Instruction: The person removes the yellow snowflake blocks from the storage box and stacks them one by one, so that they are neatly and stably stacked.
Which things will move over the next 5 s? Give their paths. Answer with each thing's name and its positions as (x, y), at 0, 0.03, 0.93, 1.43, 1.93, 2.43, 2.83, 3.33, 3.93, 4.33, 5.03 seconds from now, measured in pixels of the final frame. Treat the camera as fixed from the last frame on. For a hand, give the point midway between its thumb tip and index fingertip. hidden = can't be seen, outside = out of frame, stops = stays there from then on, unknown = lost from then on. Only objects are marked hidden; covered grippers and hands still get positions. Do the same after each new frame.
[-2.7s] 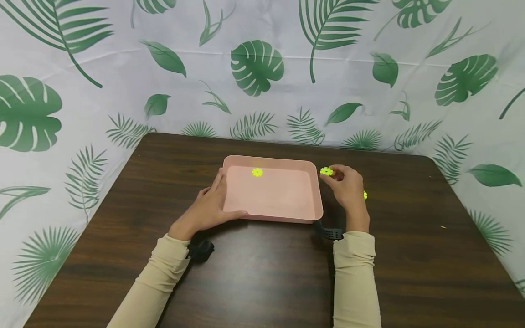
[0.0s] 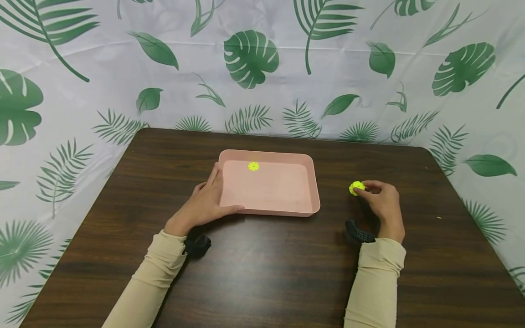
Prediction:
right hand: (361, 186) (361, 186) (361, 186) (365, 178) (340, 160) (289, 150) (262, 152) (252, 160) (254, 167) (254, 168) (250, 170)

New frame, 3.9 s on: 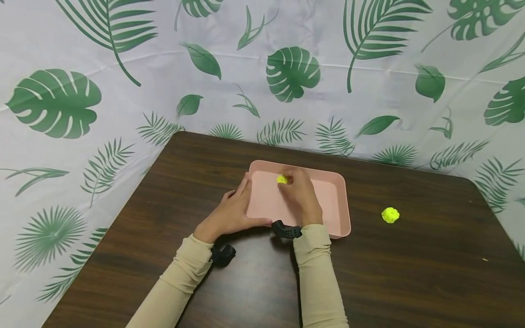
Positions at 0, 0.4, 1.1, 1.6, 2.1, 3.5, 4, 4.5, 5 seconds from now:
yellow snowflake block: (282, 179) (281, 180) (280, 182) (281, 175) (301, 172) (359, 183) (378, 191) (398, 201) (397, 209)
right hand: (282, 180) (282, 182) (279, 183) (281, 176) (301, 174) (361, 185) (380, 192) (400, 202) (401, 210)

